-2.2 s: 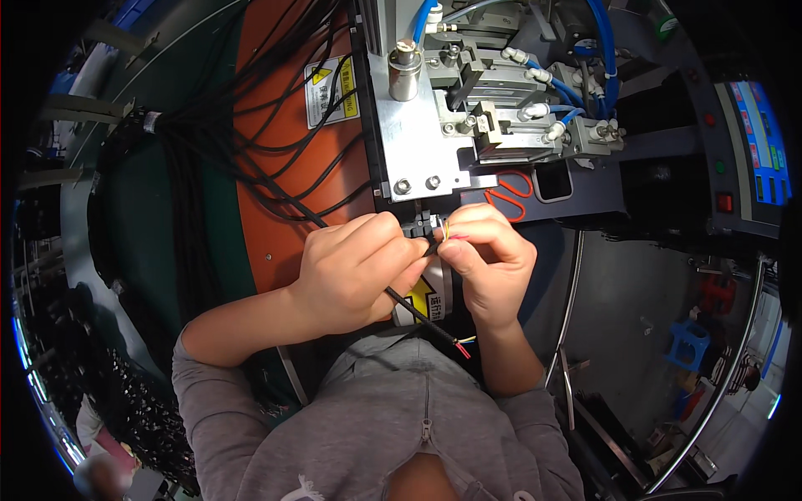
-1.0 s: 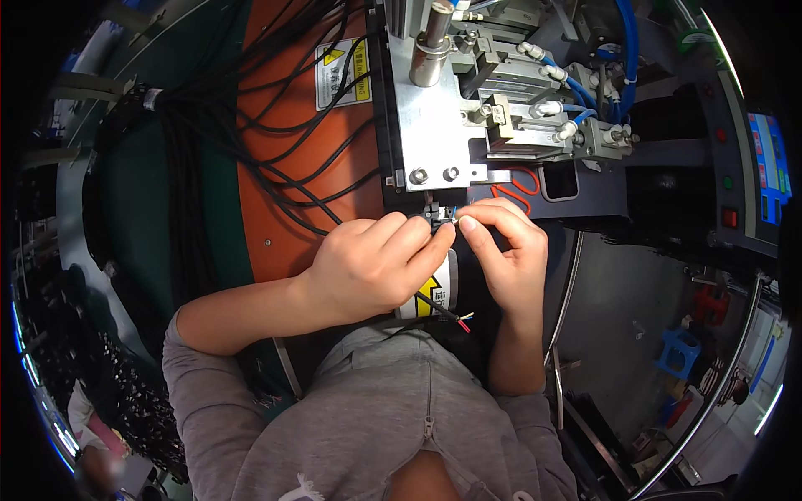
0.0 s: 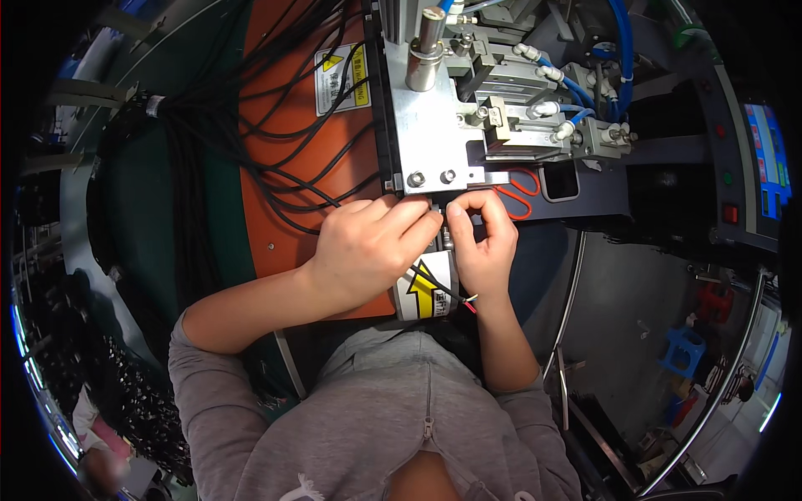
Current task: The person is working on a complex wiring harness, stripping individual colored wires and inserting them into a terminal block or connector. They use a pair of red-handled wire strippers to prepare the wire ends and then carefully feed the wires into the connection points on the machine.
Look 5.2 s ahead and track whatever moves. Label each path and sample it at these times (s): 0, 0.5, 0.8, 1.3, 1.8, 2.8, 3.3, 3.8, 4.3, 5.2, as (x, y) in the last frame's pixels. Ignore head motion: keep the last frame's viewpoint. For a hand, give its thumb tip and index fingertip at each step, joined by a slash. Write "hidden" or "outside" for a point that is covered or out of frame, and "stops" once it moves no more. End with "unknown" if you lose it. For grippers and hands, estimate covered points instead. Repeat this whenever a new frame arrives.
black cable with colored wire ends: (436, 209) (316, 209) (316, 209) (316, 209) (316, 209) (316, 209) hidden hidden hidden hidden
black cable with colored wire ends: (424, 276) (426, 273) (447, 254) (438, 249) (443, 232) (434, 213) (415, 207) hidden hidden hidden
bunch of black cables with colored wire ends: (195, 207) (195, 207) (195, 207) (195, 207) (195, 207) (195, 207) (195, 207) (195, 207) (169, 248) (227, 175)
left hand: (415, 234)/(431, 217) (377, 234)/(386, 215) (430, 264)/(444, 238) (422, 265)/(414, 258) (416, 248)/(433, 231) (417, 238)/(437, 216) (389, 232)/(413, 216) (237, 224)/(248, 182) (165, 240)/(167, 224) (207, 96)/(213, 112)
right hand: (449, 205)/(457, 209) (454, 306)/(465, 274) (443, 263)/(465, 229) (443, 247)/(456, 232) (463, 240)/(464, 235) (453, 214)/(457, 218) (435, 201)/(440, 209) (485, 199)/(483, 201) (484, 231)/(486, 233) (215, 109)/(239, 88)

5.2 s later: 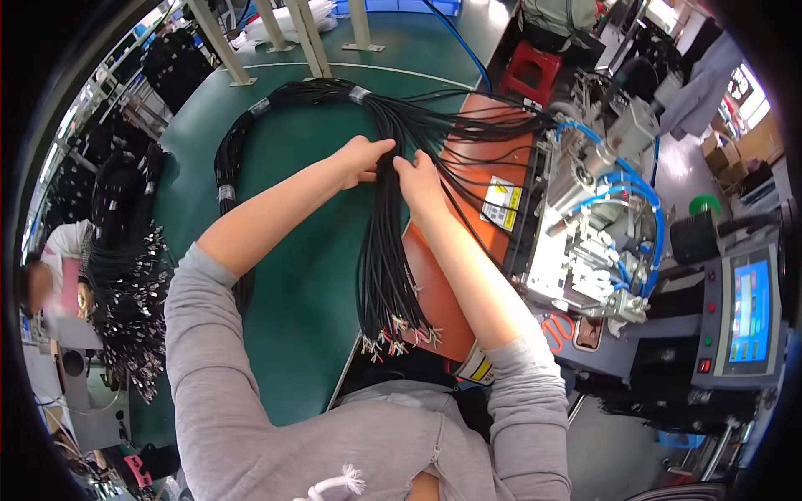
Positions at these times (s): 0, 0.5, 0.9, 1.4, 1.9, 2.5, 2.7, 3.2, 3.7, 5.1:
bunch of black cables with colored wire ends: (391, 207) (391, 214) (405, 227) (414, 204) (455, 235) (509, 227) (506, 231) (492, 243) (478, 261) (465, 260)
bunch of black cables with colored wire ends: hidden (369, 235) (369, 247) (321, 231) (346, 214) stops
left hand: (397, 143)/(383, 154) (391, 155)/(383, 159) (394, 212)/(390, 222) (361, 149)/(365, 167) (462, 305)/(492, 289) (478, 232)/(483, 238) (468, 308)/(453, 291) (494, 332)/(510, 314) (495, 338)/(500, 325) (489, 321)/(506, 315)
right hand: (396, 157)/(412, 153) (387, 165)/(384, 174) (400, 163)/(401, 170) (444, 131)/(410, 138) (539, 311)/(472, 296) (460, 270)/(476, 250) (466, 280)/(476, 271) (500, 341)/(513, 331) (509, 327)/(521, 326) (514, 318)/(514, 327)

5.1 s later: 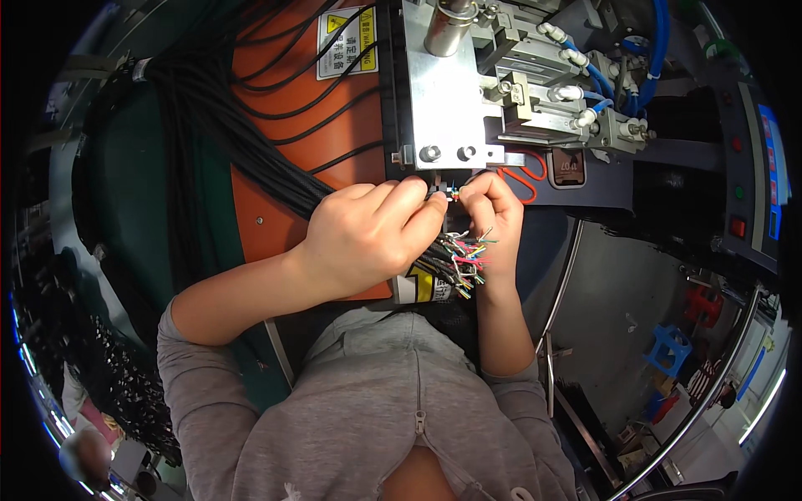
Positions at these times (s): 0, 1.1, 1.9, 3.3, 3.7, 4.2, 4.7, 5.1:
bunch of black cables with colored wire ends: (291, 188) (292, 165) (273, 172) (287, 187) (293, 192) (291, 196) (285, 189) (282, 179)
left hand: (417, 216)/(438, 200) (419, 229)/(423, 226) (410, 237)/(424, 219) (429, 248)/(437, 226) (425, 235)/(454, 211) (423, 220)/(449, 196) (397, 216)/(412, 199) (395, 232)/(413, 199)
right hand: (459, 189)/(463, 201) (461, 257)/(468, 245) (466, 223)/(475, 219) (461, 232)/(475, 231) (470, 204)/(474, 202) (462, 191)/(467, 195) (459, 184)/(461, 190) (443, 226)/(443, 209)

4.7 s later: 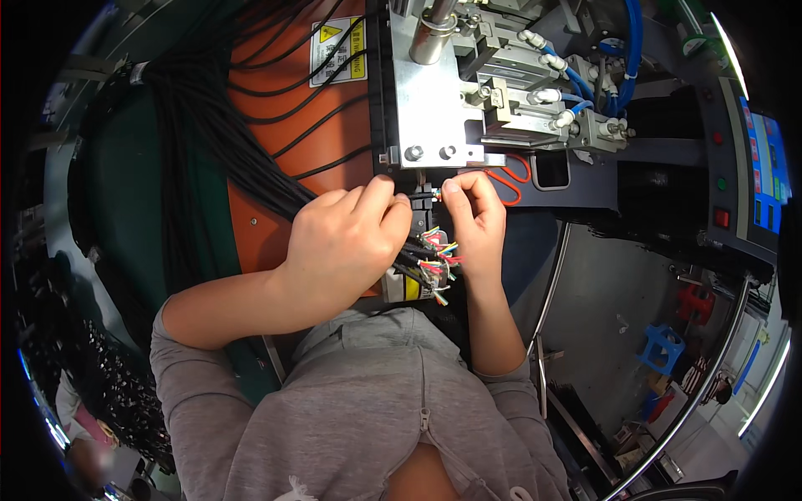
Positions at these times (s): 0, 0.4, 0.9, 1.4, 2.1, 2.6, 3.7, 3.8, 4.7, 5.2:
left hand: (385, 218)/(399, 202) (383, 233)/(400, 201) (418, 226)/(423, 203) (404, 225)/(411, 211) (399, 223)/(426, 200) (405, 213)/(416, 202) (410, 227)/(424, 196) (412, 218)/(420, 192) (405, 229)/(421, 210) (405, 219)/(432, 200)
right hand: (445, 187)/(447, 193) (429, 226)/(428, 210) (442, 205)/(477, 199) (440, 206)/(455, 203) (445, 203)/(450, 201) (444, 194)/(444, 200) (440, 214)/(464, 207) (434, 209)/(461, 196) (442, 222)/(453, 214) (445, 200)/(453, 205)

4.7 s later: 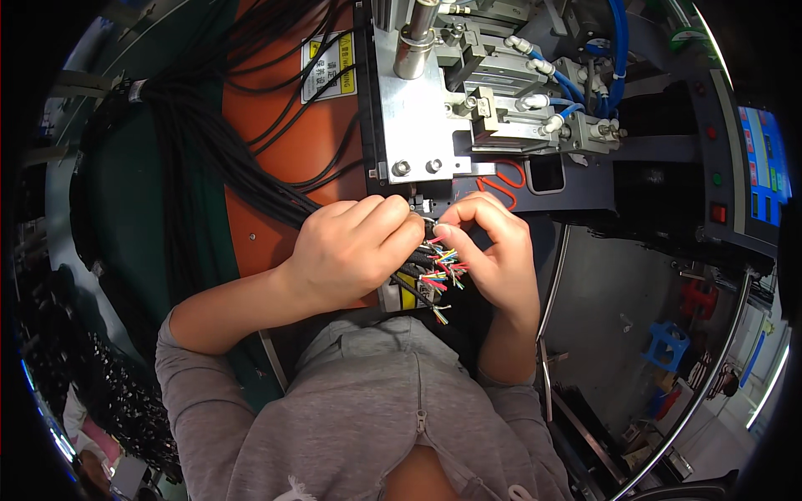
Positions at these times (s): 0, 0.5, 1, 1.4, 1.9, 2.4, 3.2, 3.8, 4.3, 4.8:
left hand: (400, 240)/(415, 220) (400, 229)/(426, 210) (403, 227)/(419, 208) (376, 229)/(383, 206) (406, 251)/(423, 220) (406, 232)/(404, 219) (400, 231)/(426, 212) (396, 234)/(409, 213) (380, 227)/(384, 209) (409, 254)/(426, 219)
right hand: (436, 231)/(447, 223) (439, 209)/(447, 213) (441, 202)/(439, 209) (440, 210)/(445, 200) (426, 245)/(445, 231) (427, 217)/(444, 210) (440, 206)/(447, 210) (439, 207)/(439, 211) (440, 200)/(446, 198) (431, 239)/(446, 225)

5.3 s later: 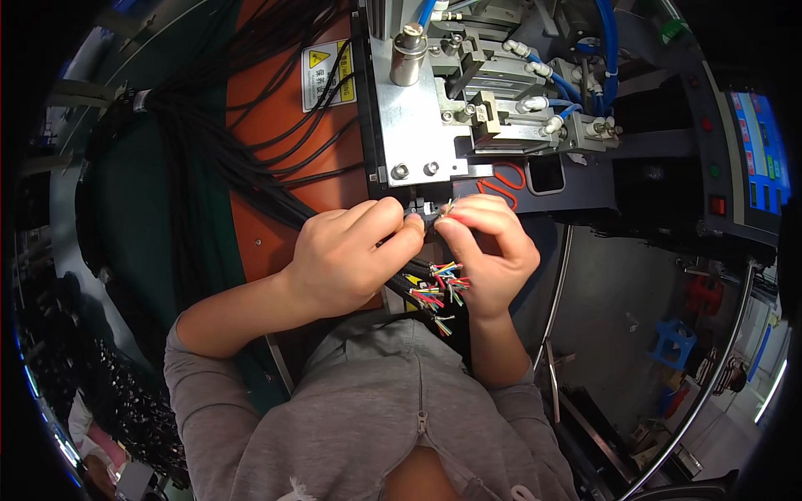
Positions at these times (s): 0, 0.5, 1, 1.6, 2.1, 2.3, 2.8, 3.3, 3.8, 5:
left hand: (408, 239)/(411, 223) (403, 241)/(428, 221) (399, 234)/(422, 210) (385, 233)/(399, 212) (413, 250)/(433, 214) (418, 244)/(417, 220) (403, 239)/(408, 220) (401, 240)/(432, 218) (396, 232)/(427, 208) (402, 249)/(414, 219)
right hand: (431, 222)/(446, 214) (451, 228)/(453, 229) (441, 210)/(446, 214) (438, 198)/(445, 201) (443, 239)/(455, 227) (438, 227)/(454, 209) (434, 218)/(449, 212) (449, 213)/(455, 206) (440, 205)/(445, 209) (432, 267)/(427, 251)

